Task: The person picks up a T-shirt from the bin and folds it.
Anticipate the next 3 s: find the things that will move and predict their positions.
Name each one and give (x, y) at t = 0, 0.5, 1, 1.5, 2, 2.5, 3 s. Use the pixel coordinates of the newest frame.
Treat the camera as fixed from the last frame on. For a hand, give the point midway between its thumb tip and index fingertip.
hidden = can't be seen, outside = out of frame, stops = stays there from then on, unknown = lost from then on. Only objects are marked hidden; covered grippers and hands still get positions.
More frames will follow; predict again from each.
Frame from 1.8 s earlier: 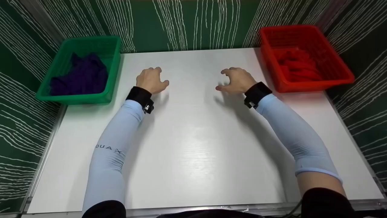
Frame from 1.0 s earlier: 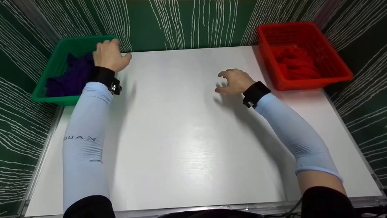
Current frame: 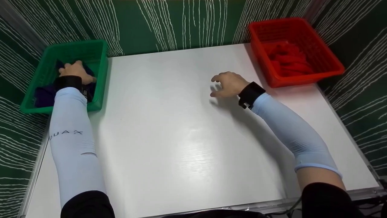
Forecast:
purple T-shirt: (68, 82) (77, 77) (72, 83) (78, 79) (87, 75) (85, 72) (86, 64)
left hand: (96, 69) (100, 87) (105, 77) (106, 83) (94, 83) (81, 70) (78, 53)

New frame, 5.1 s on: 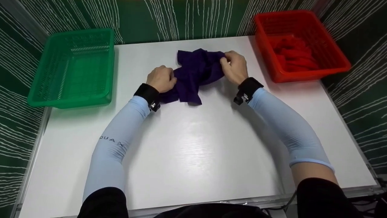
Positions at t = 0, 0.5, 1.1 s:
left hand: (183, 80) (197, 87) (198, 62)
right hand: (229, 60) (213, 79) (211, 63)

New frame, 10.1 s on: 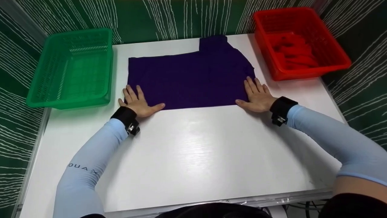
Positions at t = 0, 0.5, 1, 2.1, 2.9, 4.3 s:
purple T-shirt: (193, 79) (193, 84) (193, 85) (195, 90) (194, 90) (193, 100)
left hand: (159, 94) (156, 103) (149, 110) (150, 68) (152, 73) (137, 91)
right hand: (248, 90) (250, 101) (262, 108) (240, 57) (238, 53) (252, 87)

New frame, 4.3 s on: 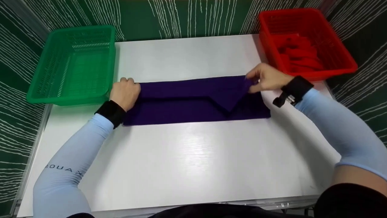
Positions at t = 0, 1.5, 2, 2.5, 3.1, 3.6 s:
left hand: (139, 89) (192, 86) (194, 86) (159, 88) (154, 90) unknown
right hand: (255, 89) (212, 92) (202, 91) (237, 88) (239, 90) unknown

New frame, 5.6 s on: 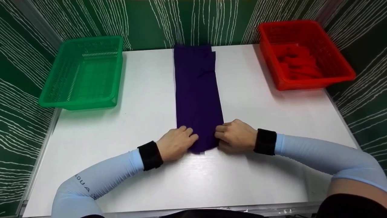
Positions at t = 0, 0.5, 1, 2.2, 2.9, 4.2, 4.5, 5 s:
purple T-shirt: (198, 98) (196, 90) (196, 81) (194, 73) (194, 73) (195, 81) (197, 89) (198, 98)
left hand: (197, 141) (197, 128) (195, 77) (205, 87) (199, 93) (188, 108) (185, 117) (183, 117)
right hand: (228, 139) (221, 128) (219, 80) (199, 84) (208, 89) (225, 109) (227, 115) (228, 108)

